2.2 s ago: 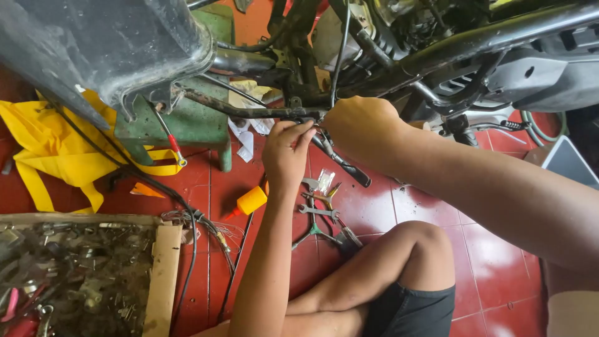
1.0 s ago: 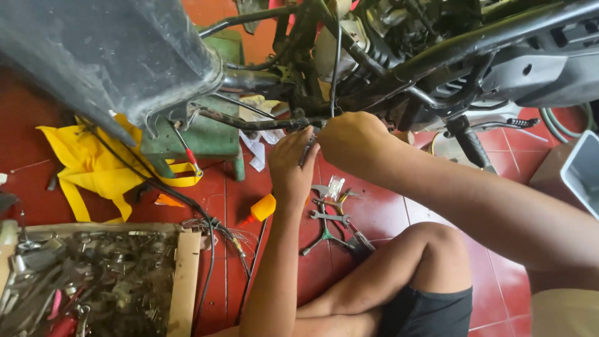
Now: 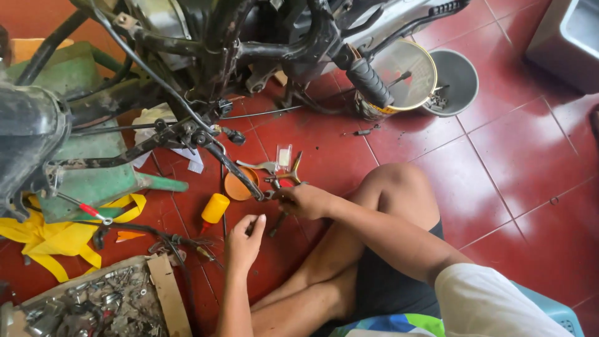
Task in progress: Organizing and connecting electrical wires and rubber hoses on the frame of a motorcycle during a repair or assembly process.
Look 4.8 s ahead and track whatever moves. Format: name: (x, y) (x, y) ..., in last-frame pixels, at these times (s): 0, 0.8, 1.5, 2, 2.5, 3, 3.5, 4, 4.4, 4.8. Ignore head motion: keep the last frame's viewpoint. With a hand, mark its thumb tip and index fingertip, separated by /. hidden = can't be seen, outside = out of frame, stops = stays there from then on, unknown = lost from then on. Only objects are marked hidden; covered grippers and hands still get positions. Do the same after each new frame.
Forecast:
small hooked metal spring: hidden (254, 218) (260, 226) (260, 229) (259, 230) (246, 233) (230, 236) (244, 228) (258, 253) (256, 253)
brown T-shaped socket tool: (278, 223) (273, 207) (271, 213) (270, 216) (270, 216) (268, 213) (270, 221) stops
thin dark metal rod: hidden (289, 198) (286, 208) (284, 207) (282, 206) (280, 205) (285, 212) (286, 210) hidden hidden
left hand: (264, 217)/(264, 220) (261, 217)/(262, 210) (254, 224)/(261, 215) (254, 228)/(259, 221) (251, 227)/(258, 214) (246, 223)/(254, 213) (244, 233)/(223, 215) (271, 238)/(253, 232) (279, 243)/(259, 240) (277, 240)/(257, 236)
right hand: (278, 208)/(275, 201) (269, 221)/(265, 204) (268, 222)/(267, 213) (263, 223)/(266, 215) (262, 225)/(264, 217) (261, 223)/(257, 215) (271, 229)/(261, 220) (275, 227)/(270, 215) (277, 226)/(275, 217) (276, 227)/(275, 216)

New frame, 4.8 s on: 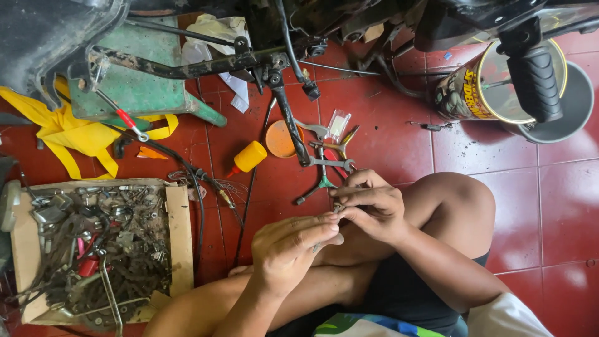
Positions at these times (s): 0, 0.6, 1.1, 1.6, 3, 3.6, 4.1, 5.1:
small hooked metal spring: (322, 242) (306, 225) (311, 221) (316, 223) hidden hidden hidden hidden
brown T-shaped socket tool: (339, 207) (332, 201) (328, 204) (335, 195) hidden (311, 192) (311, 187) hidden
green Y-shaped socket wrench: (324, 182) (324, 182) (324, 182) (324, 182) hidden (334, 189) hidden hidden
left hand: (344, 232)/(334, 227) (322, 220)/(327, 210) (327, 222)/(320, 207) (332, 225)/(323, 213) (311, 199)/(309, 193) (300, 192)/(300, 190) (303, 187)/(304, 185) (318, 194)/(317, 189)
right hand: (341, 214)/(344, 202) (335, 208)/(340, 186) (330, 214)/(332, 197) (335, 205)/(338, 192) (307, 206)/(304, 189) (321, 201)/(318, 180) (315, 191)/(316, 185) (315, 197)/(313, 186)

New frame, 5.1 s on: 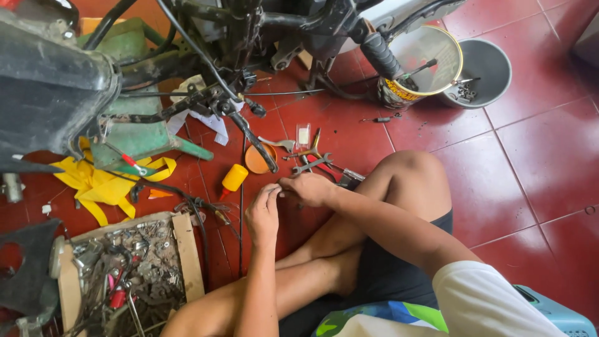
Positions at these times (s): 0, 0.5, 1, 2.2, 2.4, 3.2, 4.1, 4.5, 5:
silver open-end wrench: (312, 165) (312, 165) (312, 165) (312, 165) (305, 165) (285, 187) (282, 192) (287, 188) (311, 167)
right hand: (284, 196)/(283, 188) (348, 159)/(347, 151) (340, 169)/(341, 163) (314, 154)/(311, 146) (319, 167)/(313, 157) (301, 199)/(291, 187) (290, 200)/(304, 201) (292, 200)/(306, 205) (313, 173)/(327, 178)

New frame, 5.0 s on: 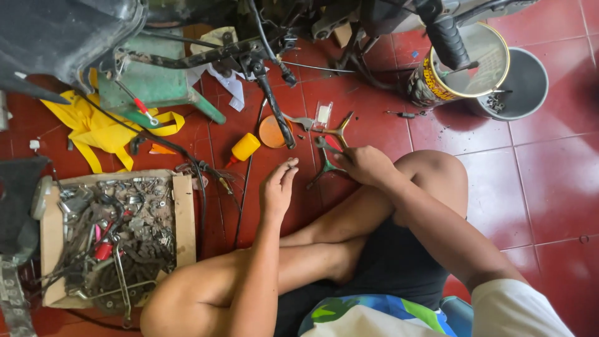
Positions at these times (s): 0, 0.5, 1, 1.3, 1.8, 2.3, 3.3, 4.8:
small hooked metal spring: (291, 164) (285, 165) (293, 170) (299, 174) (269, 179) (250, 182) (239, 180) (289, 162)
brown T-shaped socket tool: hidden (301, 173) (305, 170) (313, 171) (312, 171) (224, 186) (223, 207) (223, 207)
thin dark metal rod: hidden hidden hidden (345, 162) (329, 155) (362, 102) (364, 112) (364, 112)
left hand: (295, 167)/(296, 162) (294, 171)/(288, 156) (310, 175)/(306, 164) (310, 176)/(305, 163) (311, 179)/(308, 168) (252, 184)/(251, 180) (248, 167)/(241, 159) (274, 159)/(278, 157)
right hand: (336, 156)/(347, 164) (339, 159)/(348, 158) (318, 157)/(319, 159) (326, 171)/(324, 165) (320, 166)/(330, 169) (367, 116)/(368, 116) (382, 119)/(384, 119) (291, 170)/(292, 166)

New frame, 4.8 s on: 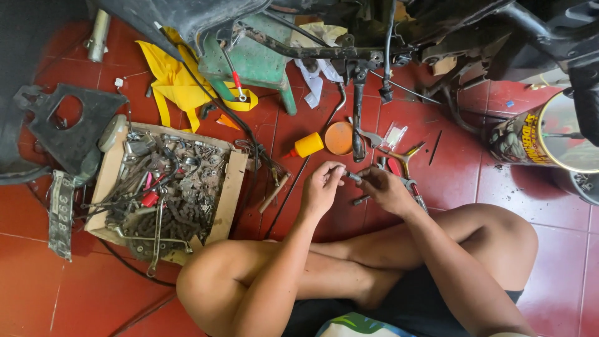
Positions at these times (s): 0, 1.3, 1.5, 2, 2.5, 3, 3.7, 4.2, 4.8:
small hooked metal spring: (353, 176) (324, 161) (316, 163) (323, 166) (351, 150) (370, 110) (369, 108) (369, 101) (365, 106)
left hand: (340, 169)/(344, 168) (336, 169)/(332, 158) (328, 168)/(328, 168) (326, 172)/(325, 164) (345, 139)/(354, 137) (365, 103)/(368, 98) (368, 94)/(367, 92) (365, 93)/(365, 91) (360, 92)/(359, 89)
right hand: (352, 185)/(353, 181) (374, 185)/(375, 178) (385, 179)/(389, 172) (383, 181)/(389, 169) (376, 166)/(373, 158) (382, 156)/(380, 151) (381, 160)/(377, 155) stops

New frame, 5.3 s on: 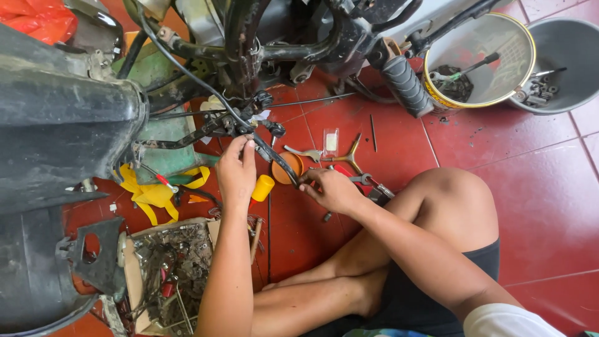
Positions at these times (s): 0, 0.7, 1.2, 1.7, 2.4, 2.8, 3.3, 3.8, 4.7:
black motorcycle side stand: (279, 160) (277, 159) (270, 166) (266, 166) (261, 172) (237, 150) (253, 164) (258, 161) (260, 164)
small hooked metal spring: (263, 152) (259, 152) (252, 154) (250, 155) (247, 154) (257, 151) (268, 148) (268, 156) (259, 222)
left hand: (249, 142)/(250, 138) (244, 147)/(240, 140) (236, 147)/(232, 142) (232, 144)/(233, 140) (241, 150)/(241, 146) (249, 162)/(248, 156) (272, 205)/(272, 196) (277, 199)/(279, 191) (183, 312)/(172, 295)
right hand: (302, 187)/(301, 184) (302, 192)/(303, 187) (274, 211)/(278, 201) (276, 213)/(279, 204) (281, 193)/(278, 172) (260, 166)/(255, 163) (268, 154)/(269, 155) (260, 163)/(265, 159) (262, 244)/(264, 230)

